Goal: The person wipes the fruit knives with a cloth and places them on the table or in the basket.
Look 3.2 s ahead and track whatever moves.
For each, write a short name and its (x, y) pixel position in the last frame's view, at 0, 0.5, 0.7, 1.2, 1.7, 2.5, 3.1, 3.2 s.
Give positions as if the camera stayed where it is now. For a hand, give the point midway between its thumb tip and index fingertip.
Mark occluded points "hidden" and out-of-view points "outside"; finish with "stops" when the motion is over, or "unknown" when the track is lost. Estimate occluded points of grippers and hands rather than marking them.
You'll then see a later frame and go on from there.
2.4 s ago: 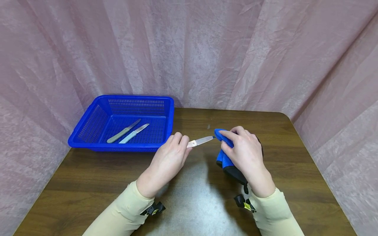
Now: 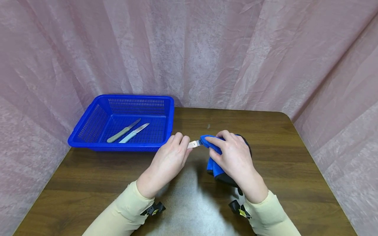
fruit knife with pale pink handle: (193, 144) (193, 144) (193, 143) (192, 142) (192, 142) (179, 135) (161, 127) hidden
blue and black cloth: (218, 163) (222, 160) (223, 160) (227, 159) (229, 158) (229, 159) (226, 159) hidden
left hand: (187, 145) (187, 145) (187, 144) (186, 144) (186, 143) (173, 137) (155, 131) unknown
right hand: (207, 143) (211, 140) (212, 139) (217, 137) (221, 135) (220, 135) (217, 136) unknown

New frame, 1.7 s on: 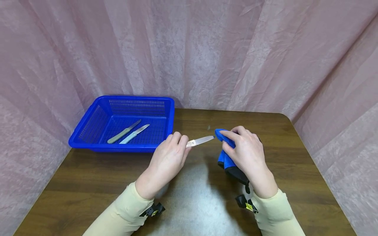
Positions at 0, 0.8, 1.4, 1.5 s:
fruit knife with pale pink handle: (192, 143) (180, 135) (162, 128) hidden
left hand: (186, 144) (173, 138) (156, 131) unknown

